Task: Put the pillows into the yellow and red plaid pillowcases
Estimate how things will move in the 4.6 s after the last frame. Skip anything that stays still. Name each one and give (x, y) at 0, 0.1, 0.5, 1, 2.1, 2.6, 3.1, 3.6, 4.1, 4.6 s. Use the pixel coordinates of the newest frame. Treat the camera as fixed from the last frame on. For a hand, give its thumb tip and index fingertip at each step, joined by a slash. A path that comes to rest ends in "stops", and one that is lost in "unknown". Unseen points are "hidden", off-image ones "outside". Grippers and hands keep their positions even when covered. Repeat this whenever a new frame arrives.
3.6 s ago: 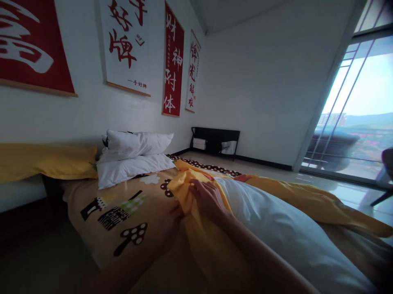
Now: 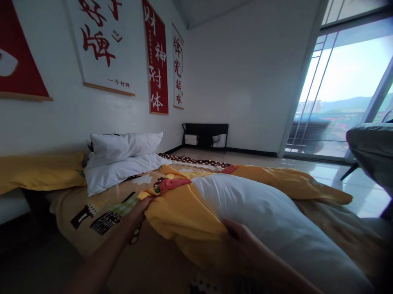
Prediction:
yellow pillowcase with rabbit print: (181, 214) (184, 215) (200, 213) (207, 212) (211, 207) (215, 212) (222, 224) (222, 230) (217, 223) (212, 225)
white pillow: (264, 216) (261, 217) (272, 203) (277, 212) (274, 223) stops
right hand: (219, 235)/(216, 240) (225, 249)/(219, 248) (239, 213)/(247, 221) (249, 204)/(251, 211) (208, 225)/(222, 242) (202, 250)/(217, 265) (209, 193)/(209, 197) (199, 200)/(196, 201) (205, 180)/(206, 186) (202, 183)/(199, 187)

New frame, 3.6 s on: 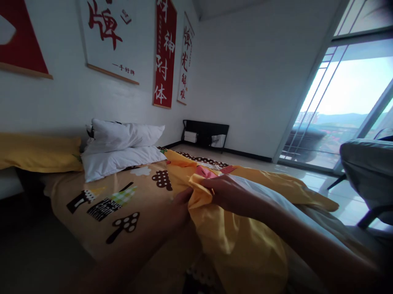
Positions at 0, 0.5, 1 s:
yellow pillowcase with rabbit print: (227, 225) (224, 218) (218, 219)
left hand: (205, 200)/(208, 192) (196, 199)/(196, 203) (186, 188)/(185, 180)
right hand: (206, 195)/(203, 196) (214, 176)/(214, 182) (210, 178)/(206, 182)

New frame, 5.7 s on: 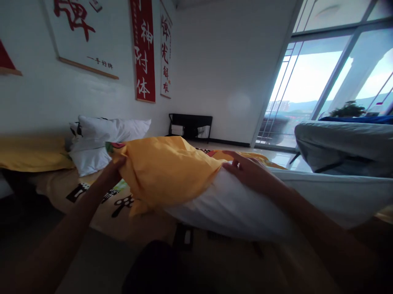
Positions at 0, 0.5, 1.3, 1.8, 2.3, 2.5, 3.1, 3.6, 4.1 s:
yellow pillowcase with rabbit print: (167, 171) (176, 179) (192, 152) (181, 157) (179, 157) (179, 155) (186, 160) stops
white pillow: (236, 204) (234, 206) (219, 172) (203, 180) (201, 180) (201, 180) (203, 179) stops
left hand: (128, 157)/(131, 156) (132, 147)/(136, 150) (166, 146)/(167, 143) (155, 139)/(156, 145) (151, 135)/(152, 144) (146, 136)/(137, 135) (170, 143)/(170, 149) (171, 142)/(171, 150) (162, 141)/(161, 136)
right hand: (224, 165)/(222, 154) (187, 152)/(187, 141) (216, 143)/(226, 146) (169, 133)/(174, 138) (176, 128)/(186, 136) (179, 124)/(186, 133) (178, 138)/(178, 141) (178, 142)/(179, 143) (187, 138)/(188, 140)

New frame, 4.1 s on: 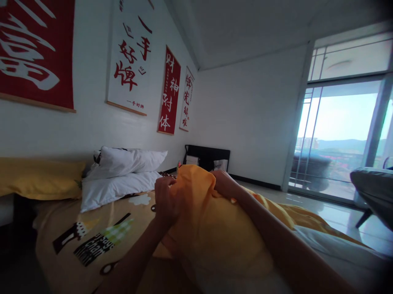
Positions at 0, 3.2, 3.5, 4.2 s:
yellow pillowcase with rabbit print: (209, 219) (205, 233) (204, 222) (209, 222)
white pillow: (246, 278) (252, 282) (255, 275) (258, 278)
right hand: (209, 184)/(210, 187) (214, 204)/(232, 214) (218, 204)/(235, 213) (223, 193)/(227, 201)

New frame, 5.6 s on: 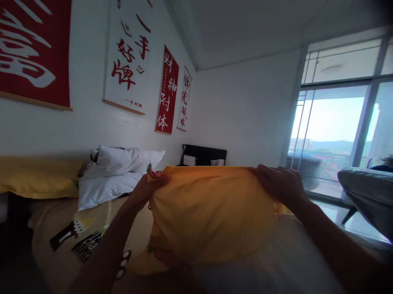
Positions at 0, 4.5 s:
yellow pillowcase with rabbit print: (209, 212) (172, 193)
white pillow: (264, 265) (243, 253)
left hand: (169, 179)/(168, 180) (161, 168)/(159, 168)

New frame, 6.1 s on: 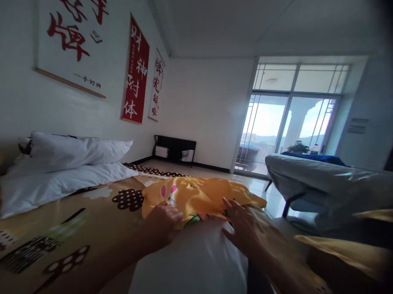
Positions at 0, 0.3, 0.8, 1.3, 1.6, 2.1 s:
yellow pillowcase with rabbit print: (203, 198) (199, 193) (194, 222) (187, 254) (189, 238) (194, 204)
white pillow: (193, 257) (195, 248) (195, 248) (195, 248) outside (198, 251)
left hand: (178, 229)/(175, 228) (165, 205)/(160, 214) unknown
right hand: (226, 223)/(223, 202) (229, 200)/(224, 197) unknown

